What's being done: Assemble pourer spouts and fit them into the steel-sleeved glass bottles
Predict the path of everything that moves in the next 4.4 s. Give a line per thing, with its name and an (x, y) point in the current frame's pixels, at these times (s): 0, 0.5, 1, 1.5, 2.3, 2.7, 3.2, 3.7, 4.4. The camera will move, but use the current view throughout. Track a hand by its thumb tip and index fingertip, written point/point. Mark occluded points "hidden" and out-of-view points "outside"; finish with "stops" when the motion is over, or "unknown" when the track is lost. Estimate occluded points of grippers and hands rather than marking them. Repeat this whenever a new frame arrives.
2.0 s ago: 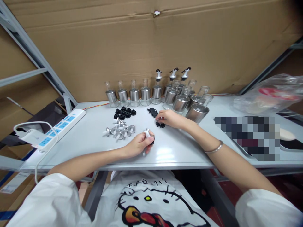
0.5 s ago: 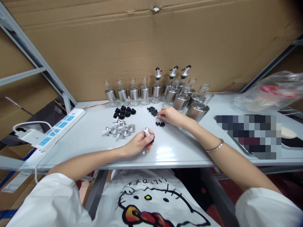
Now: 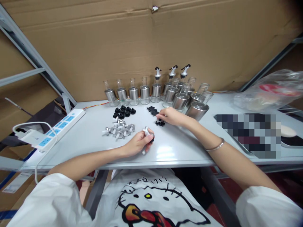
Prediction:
right hand: (156, 116)/(158, 121) (154, 114)/(156, 122) (154, 114)/(157, 124) (155, 113)/(160, 123) (165, 128)/(156, 127) (169, 127)/(157, 124) (169, 128)/(159, 123) (164, 124)/(159, 122) (161, 120)/(159, 120)

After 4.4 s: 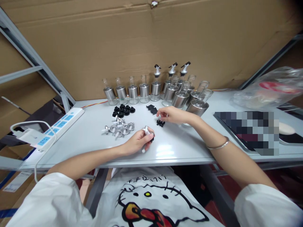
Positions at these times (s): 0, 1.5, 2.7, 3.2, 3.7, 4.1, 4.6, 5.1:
silver pourer spout body: (146, 131) (145, 127) (147, 129) (156, 114) (155, 107) (136, 133) stops
black ribbed stopper: (152, 139) (140, 126) (142, 129) (124, 110) (132, 114) hidden hidden hidden
left hand: (155, 134)/(152, 137) (140, 126)/(135, 132) (142, 129)/(140, 134) (129, 111)/(132, 108) (131, 114)/(133, 114) (118, 110)/(123, 111) (118, 118)/(125, 118) (118, 116)/(125, 115)
right hand: (161, 119)/(158, 118) (145, 130)/(152, 133) (151, 131)/(153, 130) (160, 113)/(160, 120) (161, 107)/(157, 105) (138, 134)/(135, 131) (142, 136)/(140, 134) (142, 136)/(138, 133)

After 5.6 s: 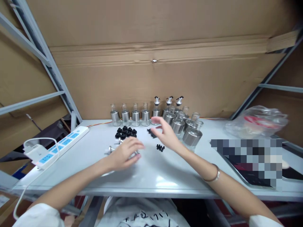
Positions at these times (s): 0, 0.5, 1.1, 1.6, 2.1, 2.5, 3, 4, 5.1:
steel-sleeved glass bottle: (156, 114) (155, 114) (158, 109) (157, 122) (155, 173) (156, 179) (154, 177) (156, 167) (160, 152)
silver pourer spout body: (157, 102) (156, 101) (159, 92) (165, 101) (157, 145) (155, 157) (155, 151) (161, 136) (174, 136)
black ribbed stopper: (157, 105) (158, 101) (160, 97) hidden hidden hidden hidden hidden hidden
black spout flip lever: (157, 98) (157, 97) (158, 87) (167, 95) (157, 138) (155, 150) (155, 145) (167, 130) (184, 134)
left hand: (140, 155)/(145, 151) (160, 196)/(166, 192) (139, 123)/(144, 121) (146, 139)/(152, 120) (162, 202)/(165, 181) (161, 200)/(168, 185) (161, 201)/(164, 184) (164, 193)/(165, 178) (170, 164)/(165, 140)
right hand: (151, 128)/(150, 119) (151, 106)/(159, 97) (157, 97)/(162, 85) (161, 105)/(166, 91) (143, 158)/(140, 135) (143, 171)/(152, 165) (142, 158)/(146, 155) (163, 132)/(153, 137) (161, 141)/(167, 135)

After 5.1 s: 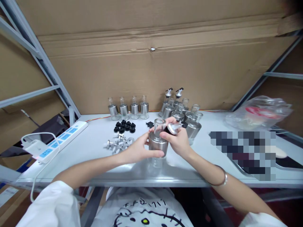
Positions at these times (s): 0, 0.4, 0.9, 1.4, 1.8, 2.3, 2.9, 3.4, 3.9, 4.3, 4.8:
steel-sleeved glass bottle: (158, 144) (163, 114) (156, 108) (157, 108) (157, 108) (154, 110) stops
silver pourer spout body: (172, 129) (185, 118) (183, 121) (180, 121) (174, 122) (150, 145) (146, 151) (149, 155) stops
black spout flip lever: (182, 125) (193, 121) (191, 124) (188, 122) (180, 124) (152, 140) (149, 145) (149, 149) (146, 148) (150, 141) (155, 134)
left hand: (167, 156)/(163, 133) (166, 124)/(164, 110) (161, 110)/(157, 101) (159, 110)/(154, 102) (158, 109)/(155, 98) (159, 155)/(156, 140) (145, 147)/(143, 160) (153, 157)/(152, 158) (157, 160)/(146, 167) (155, 154)/(147, 164) (155, 155)/(149, 165)
right hand: (158, 133)/(166, 127) (170, 116)/(181, 114) (170, 119)/(179, 117) (168, 119)/(175, 117) (166, 123)/(168, 118) (148, 142)/(143, 140) (147, 158)/(142, 140) (148, 157)/(148, 148) (143, 152)/(148, 148) (143, 147)/(148, 148) (144, 142)/(148, 149)

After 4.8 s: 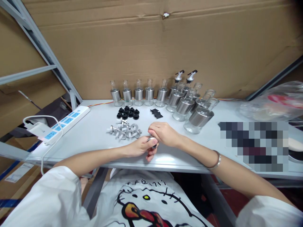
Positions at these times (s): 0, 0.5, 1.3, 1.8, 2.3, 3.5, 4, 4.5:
silver pourer spout body: (153, 140) (151, 136) (152, 133) (151, 132) (152, 136) (147, 131) stops
black spout flip lever: (160, 121) (164, 115) (159, 116) hidden hidden hidden hidden hidden
small black spout tip: hidden (149, 129) (153, 125) (153, 126) (155, 129) (164, 123) (165, 126) (162, 126)
left hand: (160, 142)/(152, 151) (161, 143)/(153, 135) (159, 140)/(156, 133) (153, 136)/(152, 135) (158, 141)/(155, 139) (153, 136)/(149, 133) unknown
right hand: (149, 129)/(152, 136) (163, 113)/(164, 114) (163, 116)/(159, 117) (155, 125)/(152, 127) (153, 125)/(161, 134) (167, 122)/(163, 124) (169, 124)/(163, 128) (168, 123)/(159, 127)

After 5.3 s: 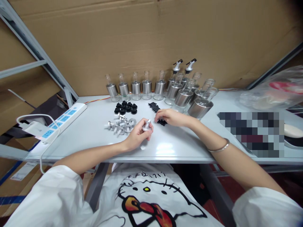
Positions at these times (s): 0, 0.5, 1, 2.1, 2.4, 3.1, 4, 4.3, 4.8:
silver pourer spout body: (147, 125) (147, 127) (157, 127) (152, 125) (154, 126) (161, 129) (141, 134) (134, 135) (131, 134)
black ribbed stopper: hidden (144, 131) (152, 128) (148, 125) (149, 127) (149, 129) (121, 105) hidden hidden
left hand: (155, 130)/(149, 128) (154, 133)/(147, 124) (154, 133)/(151, 128) (147, 121)/(140, 128) (149, 118)/(140, 133) (149, 129)/(146, 127) (122, 103)/(126, 99) (132, 121)/(137, 121) (157, 169)/(154, 167)
right hand: (164, 118)/(155, 123) (150, 126)/(153, 127) (158, 129)/(167, 136) (153, 128)/(158, 127) (155, 128)/(159, 128) (168, 133)/(166, 131) (143, 133)/(142, 132) (137, 137)/(139, 136) (137, 139)/(135, 139)

